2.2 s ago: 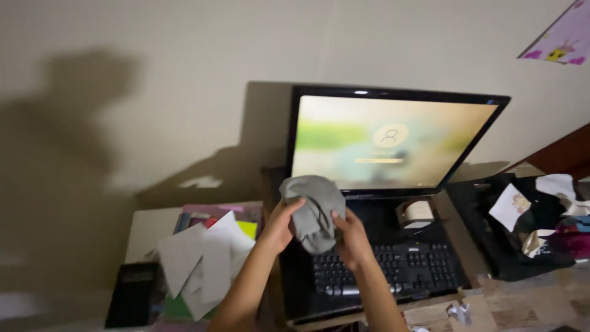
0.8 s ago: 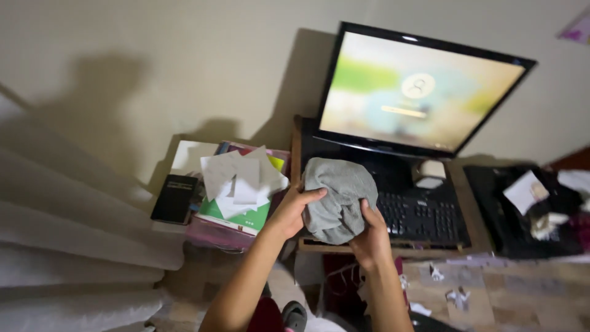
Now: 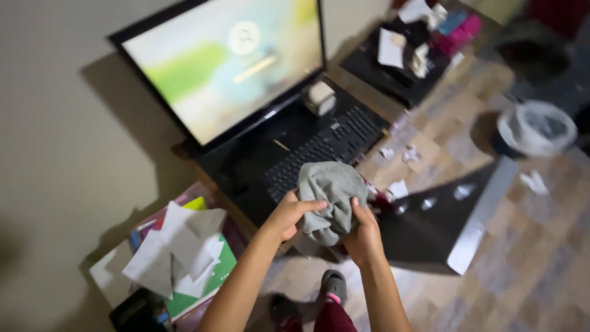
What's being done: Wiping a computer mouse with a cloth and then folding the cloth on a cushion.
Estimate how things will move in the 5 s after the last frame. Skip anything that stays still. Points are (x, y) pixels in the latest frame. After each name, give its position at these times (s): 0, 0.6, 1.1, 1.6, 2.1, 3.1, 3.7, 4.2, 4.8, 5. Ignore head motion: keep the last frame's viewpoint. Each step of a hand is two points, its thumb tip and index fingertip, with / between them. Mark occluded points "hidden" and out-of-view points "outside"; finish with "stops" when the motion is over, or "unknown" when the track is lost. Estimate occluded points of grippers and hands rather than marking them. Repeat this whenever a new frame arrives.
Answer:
gray cloth: (330, 199) (471, 206) (508, 201) (526, 145) (522, 167) (491, 207) (533, 141) (536, 149) (511, 214) (509, 216)
left hand: (336, 205)/(324, 191) (462, 191)/(448, 182) (501, 240)/(506, 215) (522, 175)/(527, 145) (502, 212)/(504, 174) (482, 243)/(480, 217) (533, 170)/(529, 147) (528, 176)/(529, 163) (504, 215)/(498, 188) (526, 218)/(521, 214)
right hand: (350, 195)/(346, 188) (498, 216)/(503, 204) (485, 229)/(490, 206) (497, 159)/(505, 145) (490, 190)/(505, 177) (466, 226)/(476, 213) (506, 160)/(514, 149) (507, 170)/(514, 160) (521, 226)/(540, 200) (524, 229)/(541, 204)

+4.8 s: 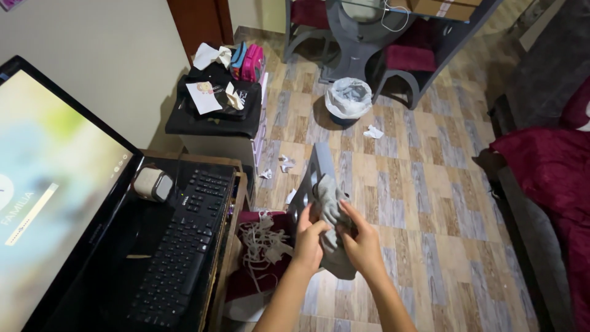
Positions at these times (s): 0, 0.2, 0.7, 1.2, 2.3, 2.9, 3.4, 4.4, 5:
gray cloth: (333, 221) (327, 233) (304, 231) (316, 231) (401, 269) (419, 279) (419, 276) (434, 267) (370, 275)
dark chair with maroon seat cushion: (295, 235) (295, 235) (298, 239) (294, 225) (354, 245) (363, 251) (369, 250) (368, 255) (377, 268)
left hand: (329, 226)/(318, 201) (337, 225)/(337, 220) (298, 202)/(293, 211) (324, 195)/(323, 193) (412, 238)/(415, 233) (438, 248)/(434, 240) (444, 253)/(442, 243) (448, 252)/(444, 244) (377, 246)/(373, 238)
right hand: (342, 229)/(340, 202) (338, 240)/(337, 212) (321, 221)/(343, 196) (319, 208)/(332, 177) (415, 244)/(427, 216) (439, 257)/(453, 226) (445, 255)/(471, 237) (478, 253)/(487, 240) (376, 262)/(379, 253)

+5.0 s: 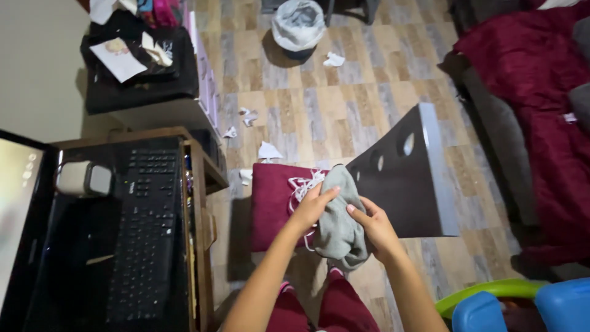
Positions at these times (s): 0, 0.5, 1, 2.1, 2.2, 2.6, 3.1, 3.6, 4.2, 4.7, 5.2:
gray cloth: (341, 219) (307, 223) (308, 223) (303, 184) (306, 180) (297, 205) (299, 169) (297, 240) (306, 195) (300, 208) (301, 256)
tangle of white strips: (305, 192) (305, 192) (305, 192) (305, 192) (319, 188) (316, 204) (309, 197) (294, 225) (300, 177) (299, 203) (283, 244)
left hand: (341, 188)/(338, 179) (287, 217)/(290, 212) (299, 225)/(301, 222) (296, 189)/(287, 173) (304, 194)/(301, 178) (295, 221)/(296, 210) (298, 189)/(299, 178) (293, 249)/(292, 243) (303, 195)/(305, 186) (294, 223)/(298, 211) (294, 263)/(292, 250)
right hand: (345, 205)/(346, 193) (323, 217)/(319, 211) (322, 218)/(323, 211) (311, 195)/(317, 180) (309, 190)/(309, 176) (300, 219)/(298, 214) (300, 186)/(299, 182) (294, 248)/(296, 245) (308, 200)/(308, 176) (307, 224)/(300, 208) (305, 262)/(307, 251)

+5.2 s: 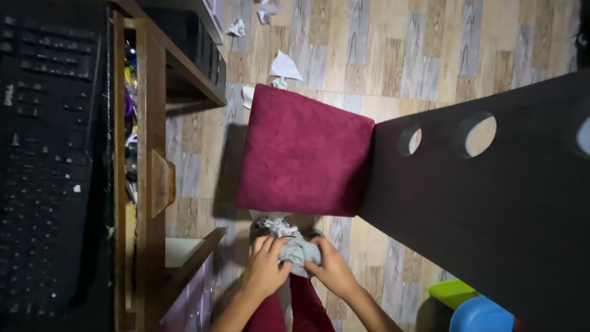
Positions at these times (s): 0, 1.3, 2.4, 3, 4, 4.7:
gray cloth: (299, 254) (306, 160) (323, 139) (330, 155) (295, 201) (284, 198)
tangle of white strips: (276, 227) (290, 174) (281, 202) (281, 202) (281, 202) (254, 201)
left hand: (287, 263)/(288, 241) (305, 171)/(280, 154) (300, 152)/(295, 134) (298, 183)/(300, 179) (274, 197)/(280, 189) (268, 210)/(266, 205)
right hand: (304, 264)/(310, 245) (319, 176)/(324, 166) (338, 139)/(343, 127) (353, 154)/(343, 148) (318, 213)/(334, 190) (303, 214)/(300, 197)

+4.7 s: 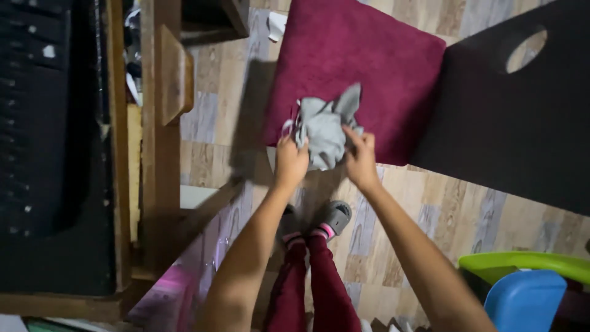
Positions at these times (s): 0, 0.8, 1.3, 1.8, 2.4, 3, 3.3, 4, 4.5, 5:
gray cloth: (325, 127) (333, 103) (324, 107) (322, 90) (342, 20) (374, 62) (385, 98) (419, 26) outside (311, 59)
tangle of white strips: (289, 127) (309, 162) stops
left hand: (306, 139)/(302, 134) (304, 99)/(279, 71) (318, 131)/(308, 101) (320, 122)/(309, 93) (339, 45)/(333, 5) (363, 89)/(367, 56) (375, 129)/(380, 97) (411, 43)/(418, 24) (316, 17)/outside (310, 96)/(309, 66)
right hand: (347, 150)/(345, 128) (361, 116)/(373, 97) (319, 144)/(316, 113) (323, 127)/(315, 103) (341, 43)/(339, 13) (365, 101)/(372, 74) (374, 134)/(382, 113) (410, 47)/(422, 34) (319, 22)/outside (322, 88)/(314, 76)

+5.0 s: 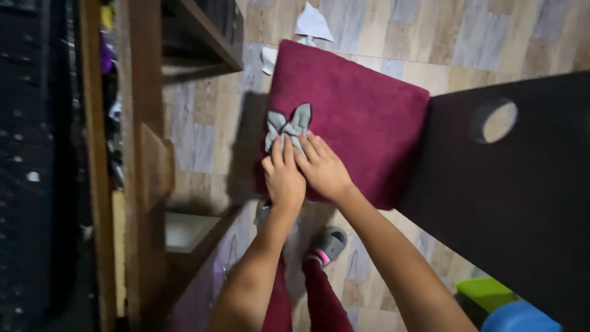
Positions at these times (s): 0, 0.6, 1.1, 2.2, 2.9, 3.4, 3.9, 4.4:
gray cloth: (289, 131) (386, 161) (392, 177) (331, 137) (378, 146) (333, 162) (318, 155) (368, 105)
left hand: (289, 163)/(287, 137) (384, 190)/(393, 173) (383, 197)/(395, 186) (331, 155)/(324, 132) (382, 161)/(380, 143) (334, 185)/(327, 166) (325, 180)/(316, 155) (372, 133)/(372, 107)
right hand: (300, 159)/(291, 147) (383, 192)/(388, 175) (360, 202)/(383, 189) (331, 155)/(326, 139) (375, 162)/(377, 157) (329, 179)/(330, 165) (322, 173)/(319, 159) (373, 131)/(377, 111)

